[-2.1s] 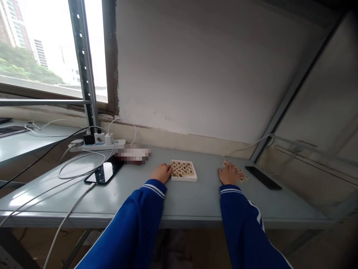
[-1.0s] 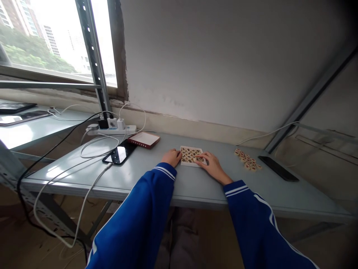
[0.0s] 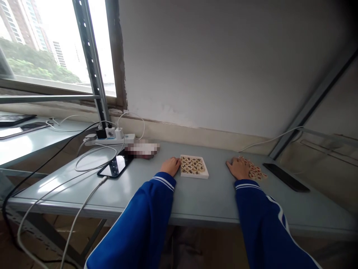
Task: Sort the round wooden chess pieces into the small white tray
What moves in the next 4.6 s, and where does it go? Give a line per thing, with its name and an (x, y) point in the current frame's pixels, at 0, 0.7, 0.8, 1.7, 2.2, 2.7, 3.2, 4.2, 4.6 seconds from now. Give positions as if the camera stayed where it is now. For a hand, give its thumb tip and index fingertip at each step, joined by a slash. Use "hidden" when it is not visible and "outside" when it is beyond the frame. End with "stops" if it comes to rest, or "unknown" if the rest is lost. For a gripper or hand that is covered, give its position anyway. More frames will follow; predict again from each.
round wooden chess piece: hidden (211, 166) (207, 169) (203, 172) stops
round wooden chess piece: hidden hidden hidden hidden hidden hidden (221, 151) (221, 151) (208, 152)
pile of round wooden chess pieces: (253, 170) (253, 170) (253, 170) (253, 170) (250, 163) (246, 160) (235, 167) (231, 164) (228, 166)
left hand: (181, 159)/(180, 163) (182, 159)/(178, 164) (182, 159)/(179, 163) (182, 159)/(180, 159) (181, 153)/(179, 157) (181, 154)/(180, 158) stops
right hand: (227, 162)/(232, 160) (212, 169)/(210, 165) (208, 170)/(206, 166) (222, 164)/(222, 159) (235, 158)/(245, 154) (230, 157)/(234, 153) (241, 157)/(243, 151) (216, 157)/(212, 154) (210, 157)/(209, 154)

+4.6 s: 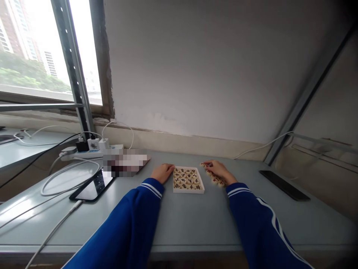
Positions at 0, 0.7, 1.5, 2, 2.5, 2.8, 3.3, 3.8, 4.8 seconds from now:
round wooden chess piece: (202, 164) (191, 160) (181, 169) (178, 170) hidden hidden hidden hidden hidden
round wooden chess piece: hidden hidden (211, 172) (208, 169) (195, 160) (188, 168) (183, 170) hidden hidden
round wooden chess piece: hidden hidden hidden hidden hidden hidden (210, 174) (202, 172) (189, 170)
right hand: (205, 167)/(204, 164) (190, 162)/(188, 159) (181, 171)/(181, 167) (209, 167)/(208, 168) (195, 162)/(194, 160) (188, 169)/(186, 165) (209, 172)/(211, 172) (201, 174)/(202, 171) (197, 169)/(196, 165)

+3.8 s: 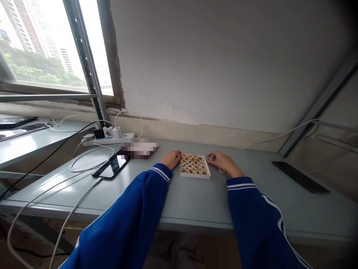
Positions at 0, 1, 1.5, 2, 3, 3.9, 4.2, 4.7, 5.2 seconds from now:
round wooden chess piece: (209, 159) (196, 157) (196, 157) (196, 157) hidden hidden hidden hidden hidden
round wooden chess piece: hidden hidden hidden hidden hidden (224, 161) (202, 156) (191, 159) (195, 157)
left hand: (182, 154)/(182, 155) (184, 154)/(183, 155) (180, 150)/(178, 150) (183, 158)/(180, 163) stops
right hand: (208, 162)/(209, 159) (204, 157)/(203, 152) unknown

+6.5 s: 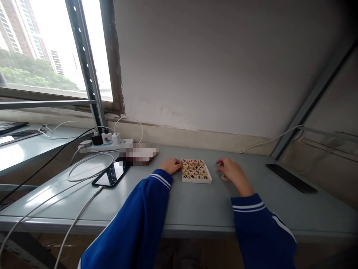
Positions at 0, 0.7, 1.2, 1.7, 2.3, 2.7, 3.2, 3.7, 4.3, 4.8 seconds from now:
round wooden chess piece: (218, 165) (198, 164) (200, 166) (202, 166) hidden hidden hidden hidden hidden hidden
round wooden chess piece: hidden (223, 164) (223, 164) (223, 164) (220, 166) (208, 163) (203, 165) hidden hidden hidden
round wooden chess piece: hidden hidden hidden hidden hidden hidden hidden hidden (213, 164) (186, 169)
left hand: (183, 165)/(180, 171) (183, 165)/(180, 171) (183, 165)/(180, 170) (183, 165)/(180, 170) (183, 165)/(180, 170) (186, 166)/(180, 171) (192, 169)/(180, 171) (188, 166)/(180, 171) (185, 167)/(180, 171) (183, 166)/(179, 173)
right hand: (222, 171)/(219, 168) (199, 167)/(197, 162) (199, 168)/(199, 167) (200, 169)/(199, 169) (223, 167)/(220, 167) (209, 164)/(208, 161) (203, 167)/(202, 164) (216, 164)/(218, 160) (213, 165)/(211, 161) (186, 173)/(183, 166)

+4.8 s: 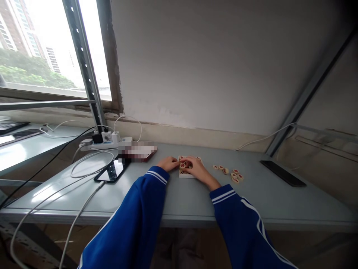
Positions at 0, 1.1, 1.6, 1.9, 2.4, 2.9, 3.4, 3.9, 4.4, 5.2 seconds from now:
round wooden chess piece: (216, 167) (211, 168) (190, 166) (190, 167) hidden hidden hidden hidden hidden hidden
round wooden chess piece: hidden hidden hidden hidden (217, 168) (215, 169) (200, 163) (196, 167) hidden hidden
right hand: (183, 169)/(180, 162) (211, 170)/(212, 167) (191, 168)/(190, 163) (190, 169)/(189, 163) (222, 168)/(223, 169) (217, 164)/(220, 163) (201, 162)/(196, 160) (197, 168)/(196, 170) (212, 165)/(212, 163) (200, 169)/(198, 164)

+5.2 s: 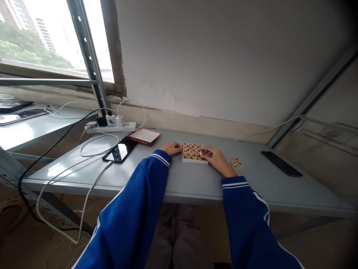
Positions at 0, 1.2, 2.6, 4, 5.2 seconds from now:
pile of round wooden chess pieces: (237, 164) (234, 160) (218, 155) (218, 155) hidden
right hand: (202, 154)/(201, 149) (225, 161)/(232, 152) (187, 157)/(185, 152) (195, 157)/(193, 153) (202, 154)/(202, 150)

